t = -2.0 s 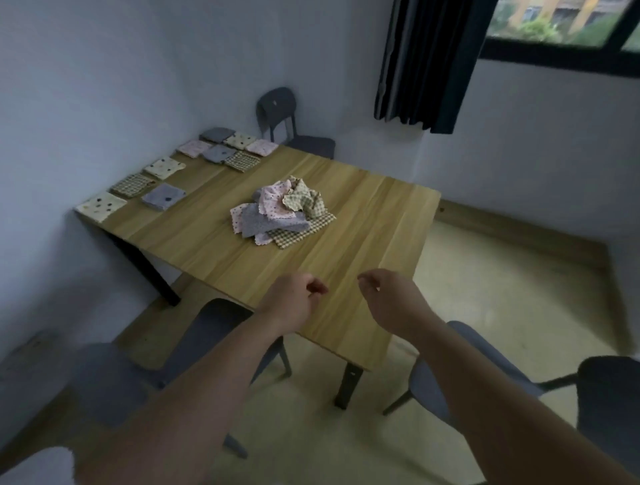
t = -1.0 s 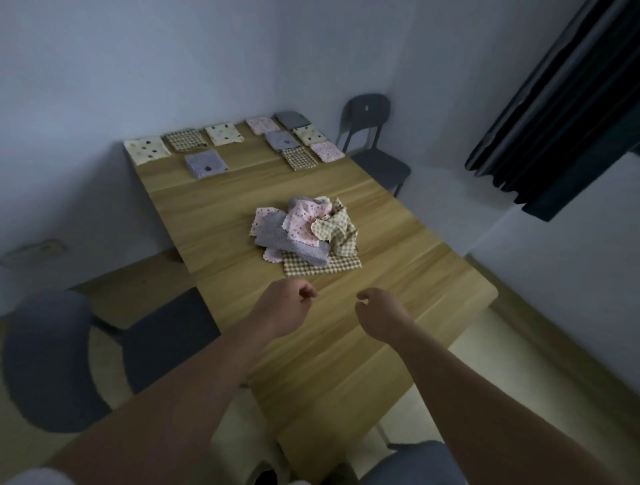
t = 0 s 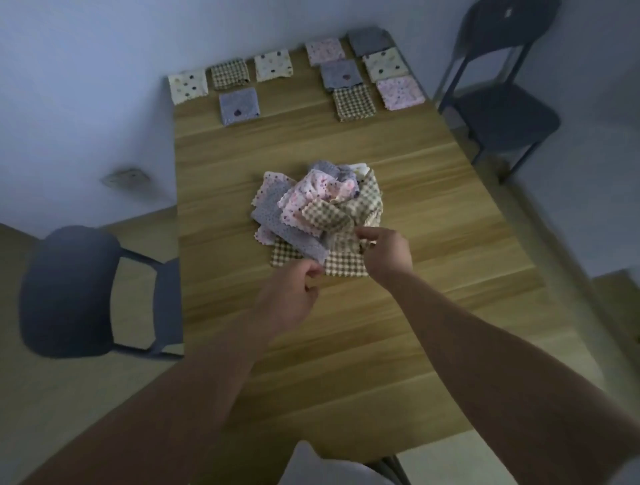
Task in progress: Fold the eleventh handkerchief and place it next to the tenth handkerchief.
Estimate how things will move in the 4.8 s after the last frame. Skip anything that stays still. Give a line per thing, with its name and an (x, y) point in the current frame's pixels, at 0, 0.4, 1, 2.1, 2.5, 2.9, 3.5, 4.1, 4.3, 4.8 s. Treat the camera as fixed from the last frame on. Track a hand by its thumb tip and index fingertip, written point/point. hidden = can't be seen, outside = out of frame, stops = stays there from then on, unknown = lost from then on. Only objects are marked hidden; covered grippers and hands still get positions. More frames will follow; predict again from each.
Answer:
brown gingham handkerchief: (338, 220) (298, 311) (257, 417) (303, 349) (316, 431) (319, 422) (313, 378) (314, 382) (317, 383) (318, 374)
left hand: (317, 285)/(321, 270) (323, 328)/(295, 278) (242, 346)/(254, 332) (265, 381)/(267, 369) (270, 470)/(267, 472) (264, 441)/(263, 439) (261, 375)/(260, 373) (255, 383)/(252, 372) (302, 392)/(298, 365) (300, 391)/(283, 357)
right hand: (376, 252)/(358, 232) (303, 303)/(305, 293) (277, 394)/(282, 390) (347, 358)/(335, 353) (374, 434)/(361, 424) (371, 418)/(367, 409) (363, 366)/(364, 361) (359, 362)/(366, 342) (323, 380)/(324, 353) (335, 379)/(341, 344)

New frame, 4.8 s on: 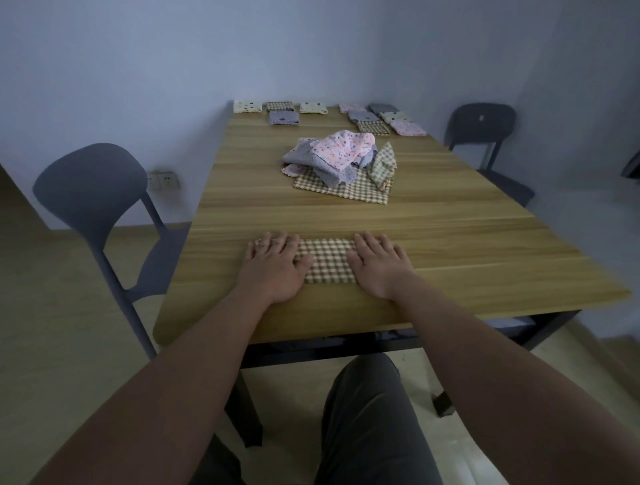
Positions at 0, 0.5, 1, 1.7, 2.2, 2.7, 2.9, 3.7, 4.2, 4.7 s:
brown gingham handkerchief: (328, 260) (341, 260) (339, 259) (345, 261) (315, 269) (297, 268) (291, 266) (312, 267) (319, 265) (319, 266)
left hand: (311, 251)/(296, 232) (339, 264)/(324, 233) (362, 276)/(331, 241) (404, 284)/(361, 246) (268, 259)/(281, 247) (277, 262)/(286, 246) (279, 260)/(286, 244) (286, 254)/(288, 244) (300, 282)/(300, 280) (298, 268)/(300, 264)
right hand: (348, 250)/(356, 234) (380, 244)/(397, 243) (373, 241)/(381, 240) (410, 234)/(393, 226) (339, 250)/(328, 235) (302, 269)/(302, 268) (293, 272)/(292, 268) (335, 250)/(323, 228) (335, 275)/(349, 248) (336, 274)/(349, 250)

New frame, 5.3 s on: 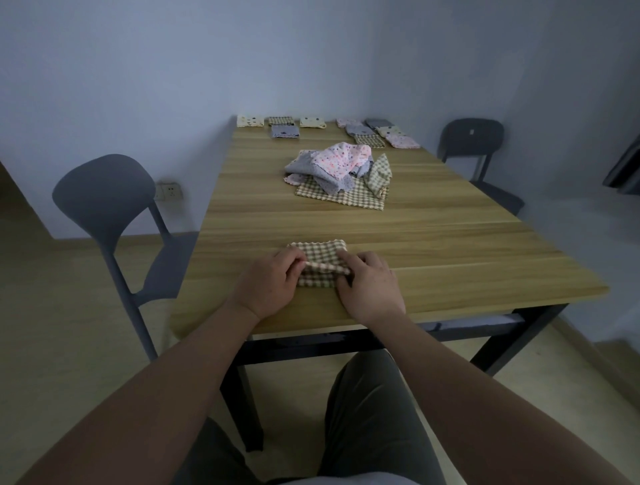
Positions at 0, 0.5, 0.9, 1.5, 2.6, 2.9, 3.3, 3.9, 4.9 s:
brown gingham handkerchief: (321, 262) (321, 262) (321, 263) (323, 262) (316, 263) (312, 244) (215, 112) outside (81, 43)
left hand: (300, 262)/(301, 262) (295, 275)/(304, 270) (296, 278)/(304, 274) (308, 267)/(301, 273) (309, 236)/(334, 215) (319, 221)/(318, 218) (209, 82)/(205, 90) outside (72, 30)/(65, 25)
right hand: (341, 274)/(343, 248) (353, 275)/(348, 249) (349, 277)/(341, 259) (348, 253)/(344, 272) (337, 243)/(338, 242) (319, 224)/(320, 213) (233, 92)/(242, 96) outside (106, 26)/(108, 44)

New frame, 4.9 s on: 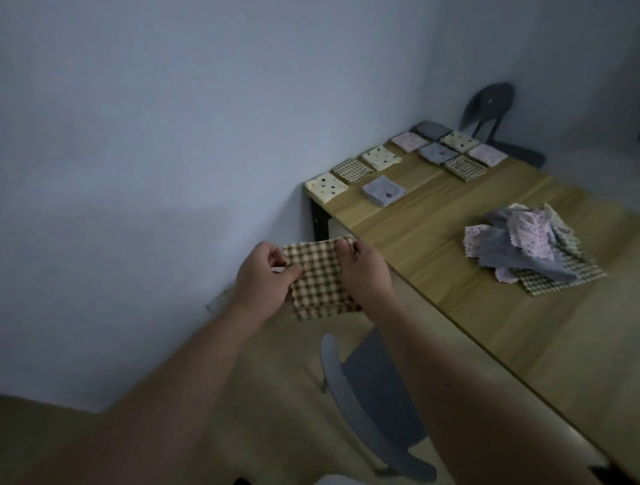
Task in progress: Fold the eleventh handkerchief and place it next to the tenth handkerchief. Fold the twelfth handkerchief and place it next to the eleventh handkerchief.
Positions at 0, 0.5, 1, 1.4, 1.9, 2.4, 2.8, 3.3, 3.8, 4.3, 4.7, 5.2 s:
brown gingham handkerchief: (320, 278) (313, 225) (351, 168) (388, 155) (417, 163) (413, 173) stops
left hand: (299, 266)/(284, 263) (297, 214)/(309, 200) (337, 162)/(352, 152) (376, 147)/(394, 139) (407, 156)/(419, 152) (401, 168)/(411, 164) (401, 159)/(409, 161) (381, 174)/(388, 175) (385, 226)/(393, 224) (397, 315)/(405, 312) (485, 444)/(500, 438) outside
right hand: (343, 238)/(341, 255) (345, 209)/(341, 216) (367, 169)/(368, 166) (397, 164)/(399, 155) (424, 170)/(428, 166) (421, 178)/(424, 175) (422, 177)/(429, 171) (400, 191)/(406, 190) (420, 243)/(426, 237) (456, 341)/(449, 330) (592, 465)/(566, 450) outside

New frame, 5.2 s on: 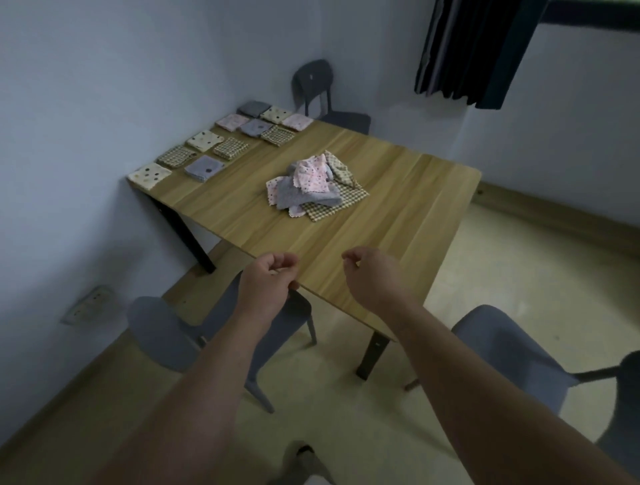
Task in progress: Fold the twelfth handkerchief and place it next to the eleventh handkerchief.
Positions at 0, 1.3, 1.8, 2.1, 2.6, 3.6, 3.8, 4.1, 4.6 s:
pink floral handkerchief: (311, 174) (310, 175) (311, 175) (320, 163) (347, 180) (421, 221) (404, 210) (396, 219) (409, 242)
left hand: (294, 266)/(298, 262) (308, 181)/(306, 189) (308, 182)/(306, 191) (316, 168)/(316, 169) (345, 173)/(351, 168) (411, 192)/(411, 189) (391, 197)/(402, 194) (391, 225)/(395, 224) (411, 258)/(404, 266)
right hand: (349, 254)/(343, 253) (346, 163)/(338, 165) (355, 162)/(348, 164) (359, 161)/(352, 164) (360, 179)/(349, 166) (435, 204)/(439, 201) (432, 178)/(430, 179) (429, 202)/(428, 201) (439, 229)/(438, 228)

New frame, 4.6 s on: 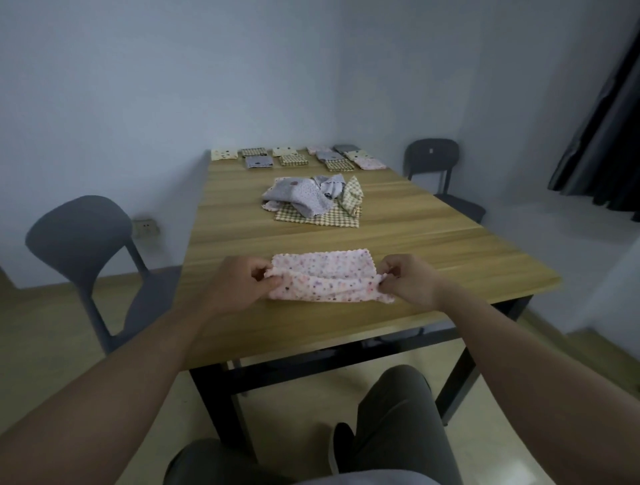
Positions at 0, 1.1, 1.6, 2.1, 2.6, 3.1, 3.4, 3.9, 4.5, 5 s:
pink floral handkerchief: (325, 277) (323, 275) (320, 275) (320, 274) (319, 272) (320, 247) (328, 239) (325, 242) stops
left hand: (283, 278)/(271, 286) (285, 264)/(287, 260) (278, 264)/(284, 258) (278, 261)/(282, 258) (276, 258)/(281, 242) (275, 227)/(273, 222) (277, 220)/(275, 216) (275, 219)/(274, 220) (278, 219)/(278, 217) (278, 223)/(284, 216)
right hand: (382, 286)/(379, 282) (362, 257)/(362, 258) (367, 249)/(368, 253) (365, 254)/(364, 255) (359, 258)/(363, 257) (368, 228)/(372, 233) (377, 214)/(382, 231) (378, 220)/(377, 229) (382, 223)/(378, 225) (380, 225)/(377, 224)

